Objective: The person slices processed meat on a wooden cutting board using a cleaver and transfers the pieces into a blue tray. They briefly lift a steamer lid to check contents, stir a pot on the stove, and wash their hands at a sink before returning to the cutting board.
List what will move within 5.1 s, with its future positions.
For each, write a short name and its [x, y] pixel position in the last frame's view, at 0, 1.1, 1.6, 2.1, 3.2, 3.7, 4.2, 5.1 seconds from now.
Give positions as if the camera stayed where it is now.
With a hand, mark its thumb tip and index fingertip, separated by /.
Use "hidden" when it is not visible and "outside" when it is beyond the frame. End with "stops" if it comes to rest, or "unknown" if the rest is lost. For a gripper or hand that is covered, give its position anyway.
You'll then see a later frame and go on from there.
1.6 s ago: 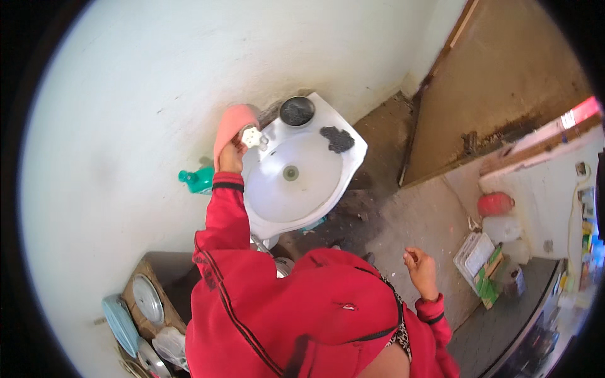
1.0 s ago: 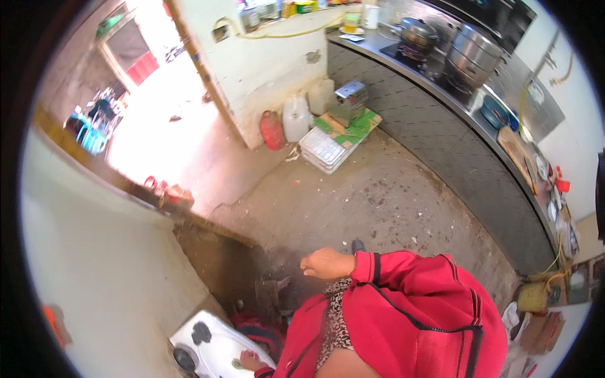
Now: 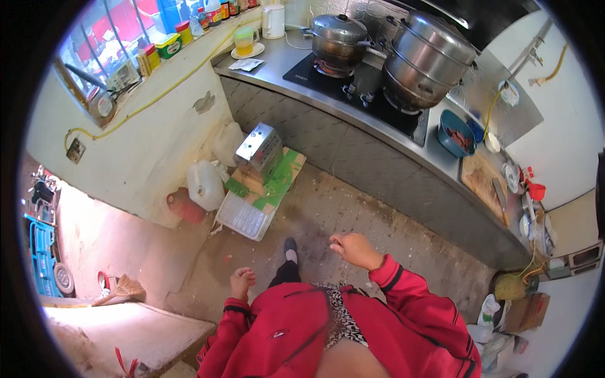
black stove knob: [350, 90] [350, 90] [354, 91] [356, 91] [338, 83] hidden hidden hidden
white kettle plug with cord: hidden hidden [309, 36] [309, 36] [309, 36] [309, 36] [309, 37] [277, 53]
left hand: [248, 271]/[250, 268] [289, 185]/[290, 185] [320, 189]/[322, 187] [318, 189]/[320, 187] [295, 177]/[296, 176] [273, 179]/[274, 178] [276, 175]/[276, 176] [267, 91]/[268, 92]
right hand: [333, 248]/[334, 241] [359, 96]/[350, 83] [363, 93]/[354, 88] [364, 92]/[354, 88] [336, 86]/[330, 79] [296, 55]/[296, 56] [303, 57]/[304, 60] [269, 47]/[270, 51]

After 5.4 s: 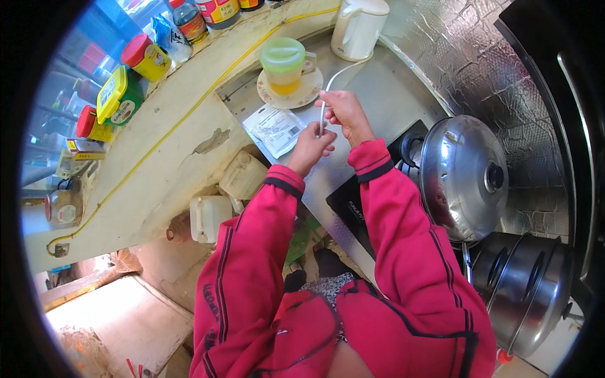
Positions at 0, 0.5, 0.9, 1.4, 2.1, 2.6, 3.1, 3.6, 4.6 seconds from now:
white kettle plug with cord: [322, 123] [352, 118] [354, 90] [322, 83] [355, 44] [385, 22] hidden hidden hidden
left hand: [327, 132]/[324, 128] [303, 104]/[307, 102] [327, 111]/[334, 110] [345, 107]/[348, 94] [371, 60]/[377, 63] [367, 81]/[362, 69] [322, 162]/[311, 167] [323, 167]/[313, 171] [320, 169]/[311, 172]
right hand: [319, 92]/[316, 101] [343, 136]/[336, 131] [351, 109]/[344, 100] [329, 98]/[340, 83] [349, 60]/[351, 36] [383, 28]/[392, 10] unknown

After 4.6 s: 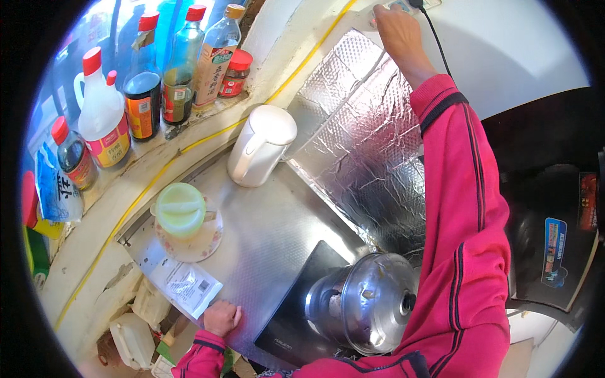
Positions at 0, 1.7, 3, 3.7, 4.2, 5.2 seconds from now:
left hand: [238, 309]/[230, 314] [238, 295]/[230, 295] outside outside outside [407, 363]/[405, 361]
right hand: [379, 27]/[375, 10] [514, 325]/[522, 309] outside outside outside [421, 359]/[419, 360]

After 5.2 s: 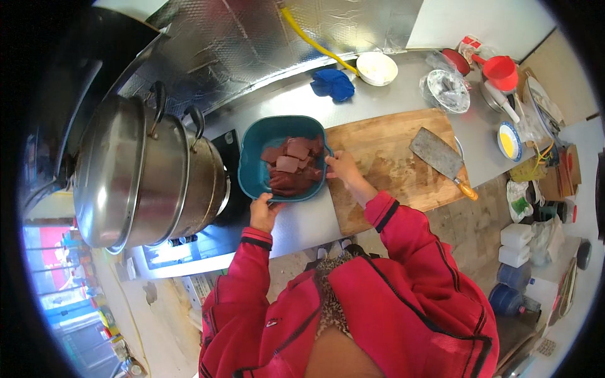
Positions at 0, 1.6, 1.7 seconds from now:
blue tray of sliced meat: [283, 158] [332, 97] [333, 97]
left hand: [269, 194]/[272, 190] [319, 119]/[323, 118] [319, 120]/[322, 119]
right hand: [325, 157]/[325, 161] [384, 227]/[379, 226] [381, 228]/[377, 227]

